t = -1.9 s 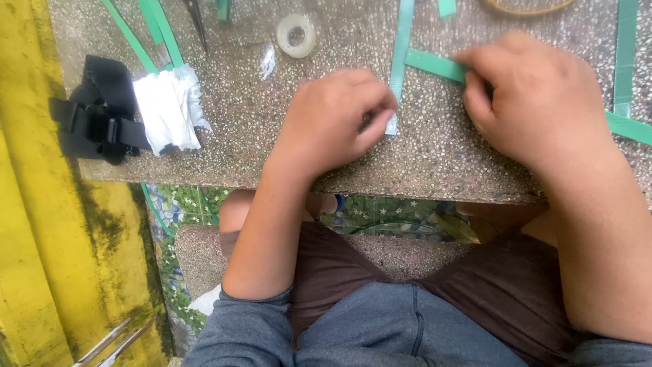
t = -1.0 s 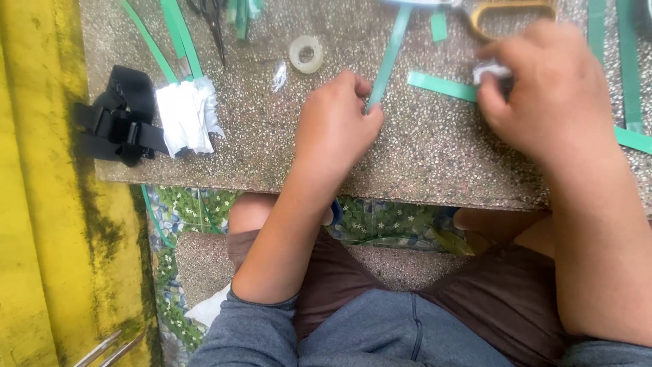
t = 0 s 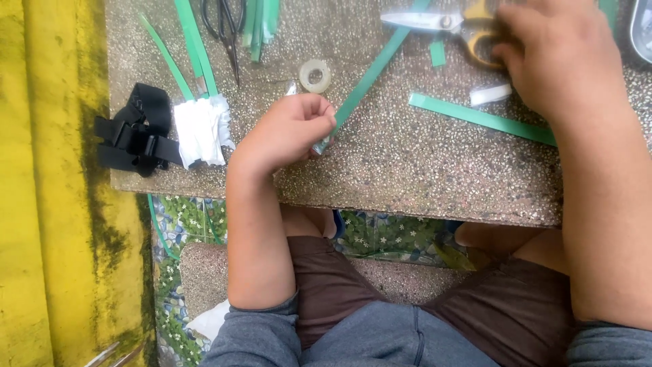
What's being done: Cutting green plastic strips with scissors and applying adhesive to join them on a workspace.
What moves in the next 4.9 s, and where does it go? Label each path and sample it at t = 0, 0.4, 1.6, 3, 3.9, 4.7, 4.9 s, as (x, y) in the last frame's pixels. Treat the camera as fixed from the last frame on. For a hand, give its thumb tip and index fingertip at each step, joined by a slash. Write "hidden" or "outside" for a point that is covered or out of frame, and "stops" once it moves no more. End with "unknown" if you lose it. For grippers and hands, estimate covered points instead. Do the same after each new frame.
green plastic strip with white adhesive on its tip: (381, 61) (365, 39) (289, 117) (325, 158) (329, 161) (322, 160) (319, 154)
orange-handled scissors: (469, 24) (506, 9) (447, 95) (442, 91) (441, 97) stops
left hand: (332, 122)/(332, 132) (319, 113)/(321, 116) (342, 74)/(346, 44) (370, 103)/(391, 63) (373, 110)/(394, 71) (366, 106)/(390, 69) (367, 103)/(387, 67)
right hand: (504, 50)/(505, 14) (524, 26)/(544, 38) (445, 133)/(457, 108) (433, 135)/(475, 96) (426, 134)/(470, 102) (433, 132)/(466, 101) (426, 131)/(466, 102)

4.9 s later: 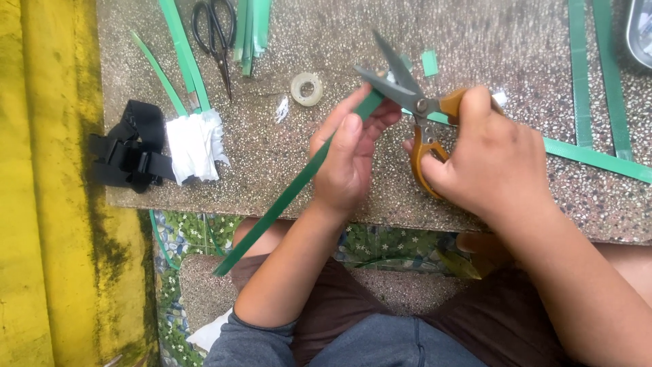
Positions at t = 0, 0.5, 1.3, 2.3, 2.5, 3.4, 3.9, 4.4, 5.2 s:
green plastic strip with white adhesive on its tip: (310, 171) (291, 154) (301, 157) (305, 163) (316, 165) (311, 170) (304, 156) (309, 155) (324, 155)
orange-handled scissors: (429, 108) (478, 73) (437, 106) (426, 110) (427, 110) (423, 117) (431, 117) (433, 116) (428, 119)
left hand: (356, 120)/(376, 82) (346, 111)/(367, 82) (364, 111)/(378, 89) (362, 109)/(379, 80) (367, 113)/(382, 83) (363, 119)/(380, 94) (371, 112)/(383, 88) (375, 112)/(393, 85) (374, 117)/(396, 90)
right hand: (419, 145)/(460, 114) (455, 116)/(500, 90) (423, 142)/(456, 130) (416, 153)/(462, 117) (414, 151)/(462, 121) (418, 154)/(464, 146) (412, 152)/(464, 128) (427, 155)/(481, 133) (407, 161)/(468, 131)

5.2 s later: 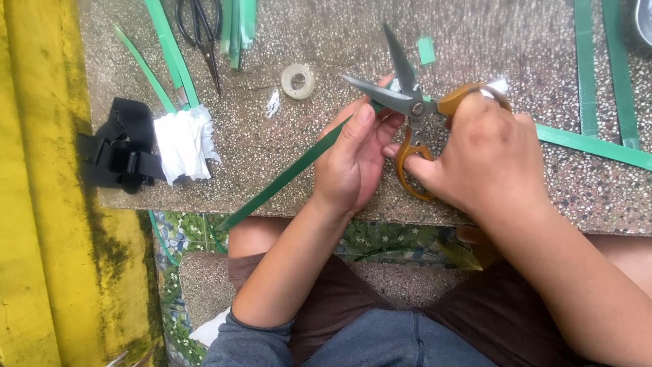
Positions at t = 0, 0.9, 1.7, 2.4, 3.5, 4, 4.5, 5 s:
green plastic strip with white adhesive on its tip: (316, 151) (299, 151) (231, 88) (221, 83) (222, 72) (317, 44) (344, 45) (372, 43)
orange-handled scissors: (425, 110) (425, 104) (453, 100) (447, 108) (456, 102) (477, 74) (489, 58) (499, 16)
left hand: (367, 110)/(390, 81) (362, 105)/(377, 76) (340, 90)/(359, 81) (337, 90)/(357, 82) (334, 89)/(357, 87) (364, 98)/(371, 69) (374, 114)/(373, 66) (366, 111)/(375, 90)
right hand: (404, 154)/(467, 121) (403, 131)/(453, 129) (456, 122)/(495, 93) (458, 131)/(515, 120) (462, 129)/(514, 123) (464, 108)/(529, 107) (473, 92)/(514, 62) (506, 53)/(544, 50)

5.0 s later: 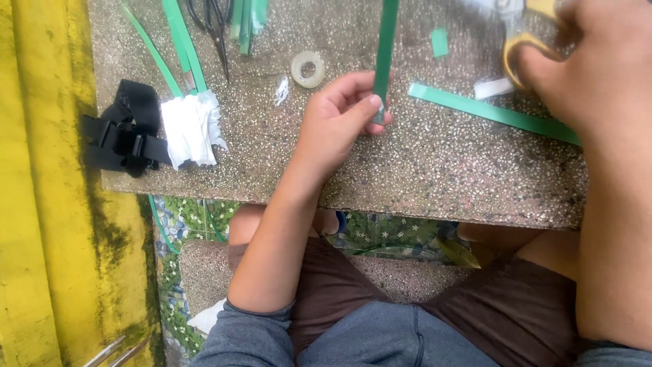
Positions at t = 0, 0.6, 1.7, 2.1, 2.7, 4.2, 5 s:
green plastic strip with white adhesive on its tip: (387, 33) (387, 37) (392, 38) (393, 34) (399, 36) (418, 44) (417, 45)
left hand: (378, 102)/(388, 81) (382, 109)/(392, 91) (384, 109)/(380, 54) (383, 112)/(387, 72) (390, 113)/(395, 79) (403, 125)/(408, 83) (404, 114)/(409, 95)
right hand: (521, 49)/(560, 48) (522, 39)/(554, 18) (471, 120)/(469, 103) (475, 113)/(474, 104) (434, 111)/(434, 92) stops

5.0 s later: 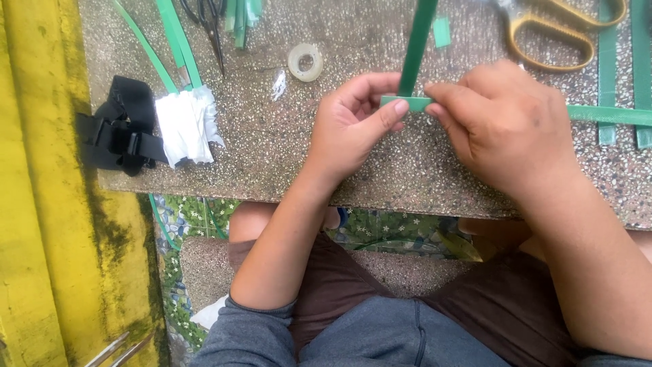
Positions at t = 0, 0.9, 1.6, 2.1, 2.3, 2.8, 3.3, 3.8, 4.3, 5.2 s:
green plastic strip with white adhesive on its tip: (419, 36) (458, 38) (412, 36) (408, 42) (400, 43) stops
plain green plastic strip: (530, 111) (551, 132) (529, 116) (583, 130) (588, 139) (583, 135) (595, 125) (603, 144) (601, 147) (511, 101)
left hand: (406, 109)/(410, 89) (421, 121)/(427, 99) (405, 109)/(406, 85) (409, 137)/(389, 81) (400, 142)/(389, 105) (394, 155)/(401, 92) (396, 143)/(398, 73) (388, 112)/(393, 105) (393, 107)/(396, 114) (313, 60)/(303, 57)
right hand: (434, 100)/(436, 89) (436, 117)/(443, 111) (432, 110)/(441, 99) (442, 111)/(446, 96) (441, 107)/(448, 92) (445, 111)/(448, 93) (449, 106)/(454, 92) (444, 106)/(444, 94) (444, 106)/(438, 94) (438, 100)/(432, 70)

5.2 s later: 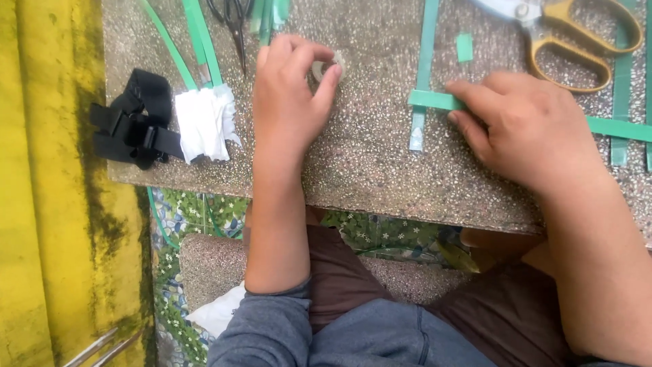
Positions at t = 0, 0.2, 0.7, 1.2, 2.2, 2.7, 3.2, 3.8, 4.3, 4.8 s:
green plastic strip with white adhesive on its tip: (426, 53) (426, 53) (426, 53) (426, 53) (426, 53) (426, 53) (426, 53) (418, 42) (424, 33) (339, 18)
plain green plastic strip: (550, 119) (548, 118) (563, 118) (503, 98) stops
orange-handled scissors: (540, 18) (540, 18) (540, 18) (538, 16) (467, 80) (442, 109) (505, 75) (548, 27) (550, 35) (552, 32)
left hand: (339, 67)/(329, 63) (344, 67)/(337, 65) (421, 140)/(414, 130) (421, 135)/(409, 134) (419, 148)/(424, 96) (414, 147)/(427, 104) (415, 145)/(425, 98) (382, 115)/(379, 84) (377, 113)/(379, 92) (294, 67)/(309, 72)
right hand: (457, 113)/(453, 84) (456, 114)/(452, 88) (472, 102)/(470, 73) (545, 52)/(550, 33) (434, 119)/(446, 88) (429, 121)/(442, 106) (459, 101)/(487, 82) (539, 59)/(554, 42) (528, 70)/(557, 49) (541, 67)/(596, 37)

